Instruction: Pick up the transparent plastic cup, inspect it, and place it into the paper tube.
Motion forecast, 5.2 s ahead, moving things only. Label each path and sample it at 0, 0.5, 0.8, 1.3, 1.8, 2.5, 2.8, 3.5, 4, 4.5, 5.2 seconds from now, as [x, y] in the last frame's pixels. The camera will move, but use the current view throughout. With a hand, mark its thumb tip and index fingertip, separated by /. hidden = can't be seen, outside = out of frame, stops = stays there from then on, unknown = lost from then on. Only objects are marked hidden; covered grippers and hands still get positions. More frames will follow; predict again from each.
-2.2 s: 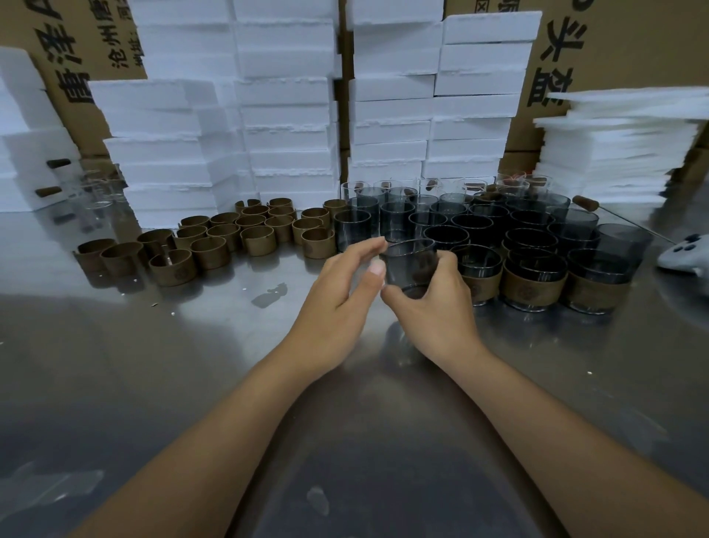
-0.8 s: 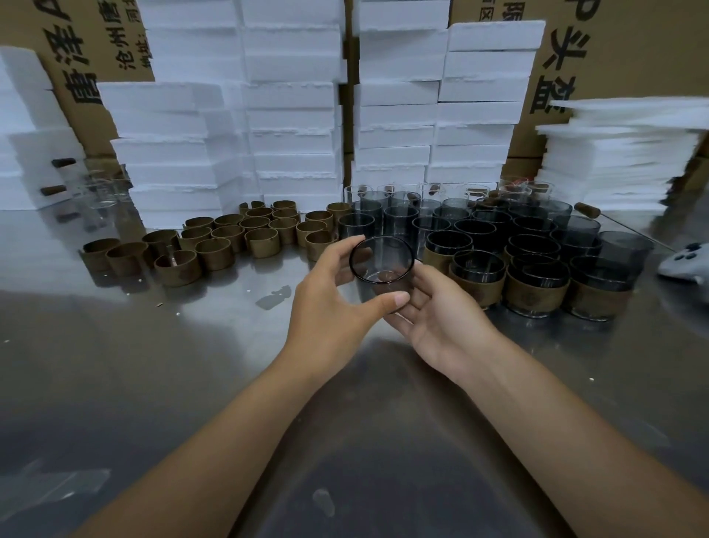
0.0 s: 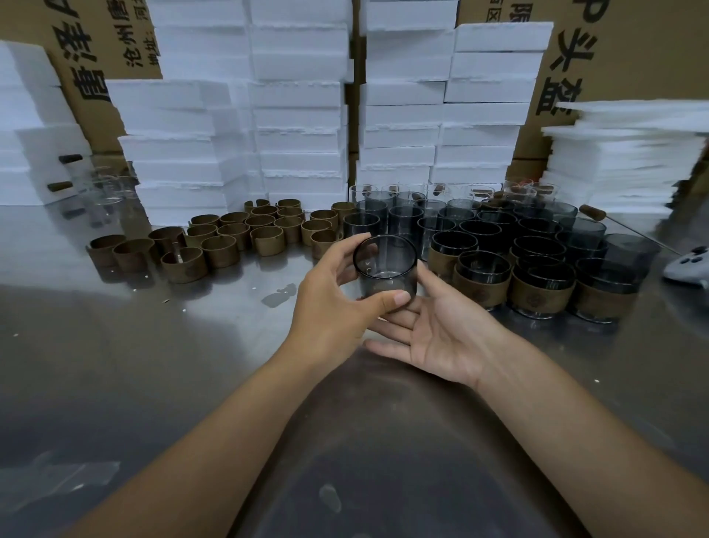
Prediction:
smoky transparent cup: [388, 272] [390, 269] [394, 268] [388, 261] [384, 270] [380, 270] [378, 267] [383, 260] [391, 266] [392, 270] [388, 252]
left hand: [403, 298]/[376, 235] [411, 305]/[384, 237] [413, 300]/[385, 235] [402, 292]/[376, 228] [400, 299]/[376, 234] [389, 261]/[383, 260] [383, 262]/[388, 258] [381, 250]/[399, 249] [376, 258]/[367, 252] [385, 270]/[370, 256] [364, 248]/[380, 247]
right hand: [412, 260]/[368, 293] [412, 266]/[400, 268] [419, 257]/[395, 253] [420, 247]/[351, 271] [410, 258]/[388, 274] [389, 251]/[376, 262] [380, 254]/[372, 258] [414, 237]/[369, 253] [413, 242]/[376, 261] [398, 253]/[376, 259] [420, 239]/[375, 257]

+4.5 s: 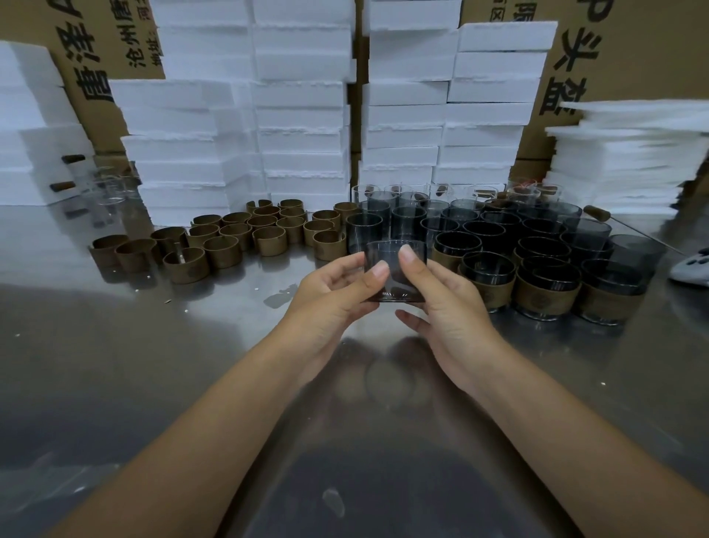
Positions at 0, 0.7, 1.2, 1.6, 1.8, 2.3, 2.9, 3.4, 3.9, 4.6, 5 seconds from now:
smoky transparent cup: [395, 271] [391, 253] [389, 270] [386, 259] [394, 260] [393, 263] [393, 258] [379, 255] [401, 253] [399, 257] [405, 260]
brown paper tube sleeve: [329, 245] [329, 245] [329, 245] [329, 245] [329, 245] [329, 245] [329, 245] [329, 245] [329, 245] [332, 245] [332, 227]
left hand: [389, 271]/[373, 257] [368, 248]/[383, 247] [389, 259]/[384, 254] [371, 247]/[390, 252] [375, 248]/[385, 246] [378, 253]/[401, 256] [387, 259]/[387, 241] [377, 258]/[371, 259] [351, 251]/[362, 259] [344, 254]/[337, 251] [343, 241]/[342, 246]
right hand: [402, 253]/[379, 260] [424, 240]/[378, 258] [390, 258]/[367, 263] [406, 249]/[379, 266] [406, 248]/[383, 251] [398, 257]/[374, 260] [421, 240]/[374, 257] [380, 270]/[370, 263] [400, 257]/[393, 268] [404, 260]/[393, 273] [412, 254]/[402, 273]

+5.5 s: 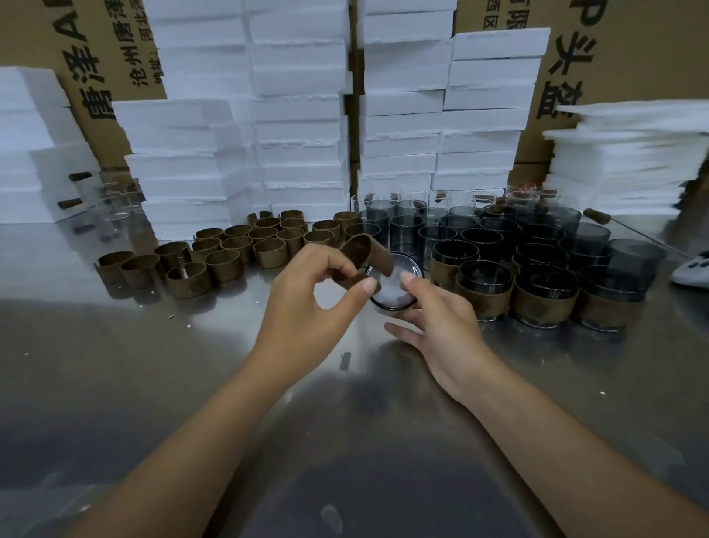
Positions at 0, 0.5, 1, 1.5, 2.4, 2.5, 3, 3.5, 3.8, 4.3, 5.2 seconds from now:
smoky transparent cup: [394, 282] [397, 290] [395, 298] [395, 297] [395, 284] [396, 284] [387, 273] [389, 287] [388, 286] [394, 297] [389, 308]
brown paper tube sleeve: [364, 258] [382, 263] [389, 275] [392, 274] [397, 270] [398, 273] [387, 271] [385, 292] [385, 291] [390, 296] [389, 315]
left hand: [371, 280]/[360, 279] [385, 284]/[375, 290] [401, 297]/[376, 240] [393, 278]/[385, 239] [376, 268]/[398, 264] [375, 267]/[399, 265] [374, 285]/[371, 264] [384, 307]/[371, 277] [389, 307]/[370, 277] [401, 341]/[389, 252] [359, 289]/[360, 267]
right hand: [398, 271]/[390, 288] [408, 266]/[388, 266] [441, 249]/[374, 267] [401, 270]/[383, 266] [414, 264]/[394, 270] [415, 264]/[395, 269] [423, 256]/[378, 267] [410, 264]/[387, 277] [411, 269]/[387, 277] [412, 259]/[370, 271] [366, 324]/[394, 274]

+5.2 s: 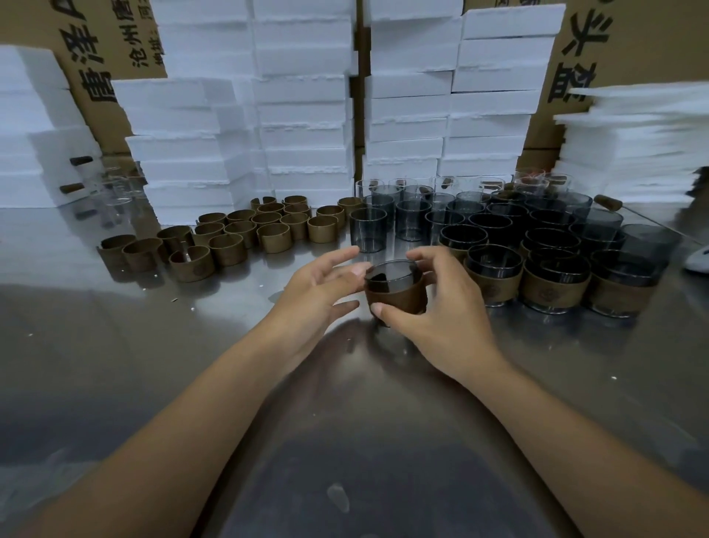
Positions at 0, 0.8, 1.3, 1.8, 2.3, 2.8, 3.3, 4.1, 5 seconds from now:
smoky transparent cup: [395, 292] [433, 269] [440, 267] stops
brown paper tube sleeve: [395, 298] [430, 275] [440, 275] stops
smoky transparent cup: [369, 230] [369, 230] [359, 225] [350, 247] [347, 272] [384, 271] [384, 268] [370, 276] [380, 274]
left hand: [365, 271]/[366, 250] [327, 261]/[331, 244] [314, 265]/[319, 249] [307, 260]/[311, 244] [308, 250]/[312, 234] [355, 255]/[378, 240] [356, 235]/[374, 225] [371, 245]/[399, 238] [354, 250]/[370, 230]
right hand: [372, 307]/[401, 257] [424, 272]/[452, 242] [350, 255]/[362, 214] [335, 262]/[358, 246] [324, 278]/[357, 249] [345, 271]/[388, 239] [343, 265]/[392, 233] [336, 292]/[363, 259] [338, 269]/[381, 243]

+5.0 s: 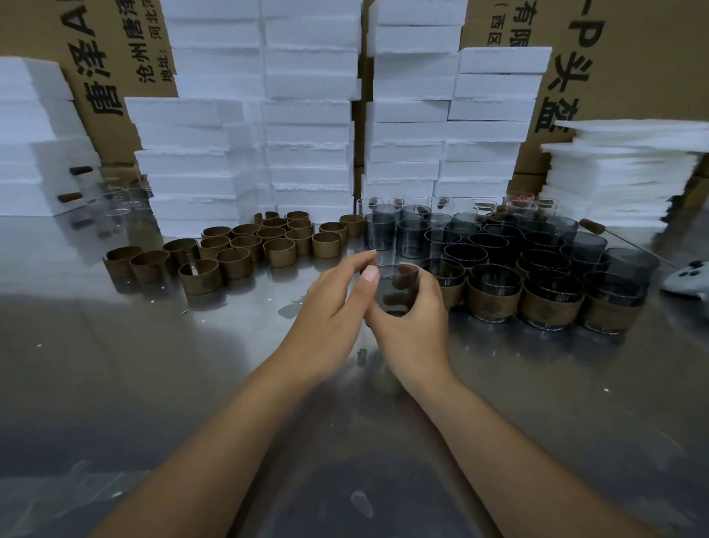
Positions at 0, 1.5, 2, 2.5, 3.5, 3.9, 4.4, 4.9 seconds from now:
smoky transparent cup: [395, 291] [381, 291] [344, 277] [373, 286] [367, 279] [372, 277] [372, 271] [366, 275]
left hand: [372, 269]/[382, 249] [392, 290]/[373, 256] [363, 275]/[344, 253] [394, 293]/[371, 256] [384, 300]/[365, 246] [389, 290]/[373, 245] [388, 279]/[372, 241] [385, 290]/[368, 247]
right hand: [353, 285]/[391, 261] [348, 295]/[381, 265] [350, 314]/[368, 257] [397, 284]/[382, 283] [391, 276]/[352, 302] [396, 269]/[366, 269] [403, 256]/[332, 279] [393, 267]/[362, 290]

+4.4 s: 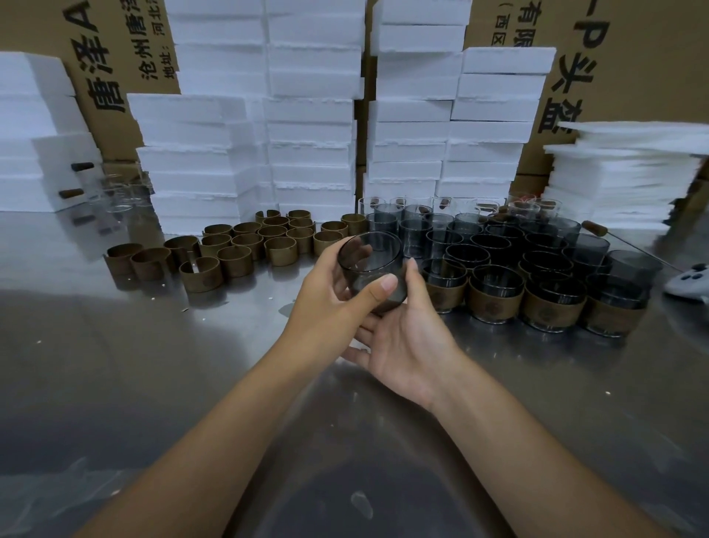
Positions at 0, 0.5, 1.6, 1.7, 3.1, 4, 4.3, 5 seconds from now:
left hand: [390, 280]/[374, 241] [386, 291]/[370, 247] [363, 255]/[382, 270] [360, 254]/[387, 269] [356, 256]/[380, 265] [368, 265]/[364, 260] [364, 268]/[373, 263] [354, 261]/[372, 266]
right hand: [405, 257]/[334, 279] [395, 268]/[363, 290] [371, 259]/[377, 259] [381, 256]/[379, 260] [391, 261]/[367, 273] [375, 267]/[363, 269] [378, 268]/[361, 276] [388, 257]/[359, 277]

